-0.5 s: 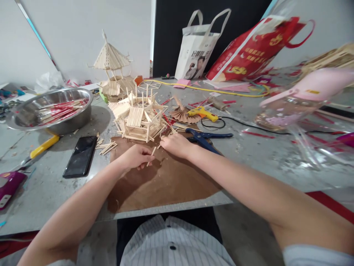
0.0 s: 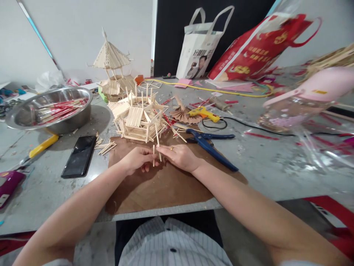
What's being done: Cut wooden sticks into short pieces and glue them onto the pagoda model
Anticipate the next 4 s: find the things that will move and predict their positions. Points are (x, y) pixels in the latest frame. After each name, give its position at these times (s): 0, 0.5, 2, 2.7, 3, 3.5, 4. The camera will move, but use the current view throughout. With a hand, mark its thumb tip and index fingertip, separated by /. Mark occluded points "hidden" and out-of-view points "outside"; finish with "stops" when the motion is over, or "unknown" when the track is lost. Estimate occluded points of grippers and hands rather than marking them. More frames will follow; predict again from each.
short wooden stick: (154, 155) (155, 153) (161, 154) (157, 164) (158, 164) (161, 163) (165, 171)
long wooden stick: (158, 143) (154, 143) (164, 147) (160, 154) (161, 153) (162, 150) (169, 159)
blue-handled cutting pliers: (207, 143) (207, 143) (207, 143) (205, 141) (214, 133) (193, 144) (188, 146)
left hand: (160, 156)/(158, 164) (159, 154)/(158, 159) (163, 161)/(160, 166) (165, 168)/(160, 174) (165, 168)/(162, 173) (168, 168)/(168, 172) (170, 175)/(167, 180)
right hand: (165, 153)/(157, 149) (163, 156)/(154, 151) (162, 155)/(160, 152) (209, 151)/(211, 149) (217, 145)/(224, 141) (195, 162)/(185, 149) (189, 164)/(177, 152)

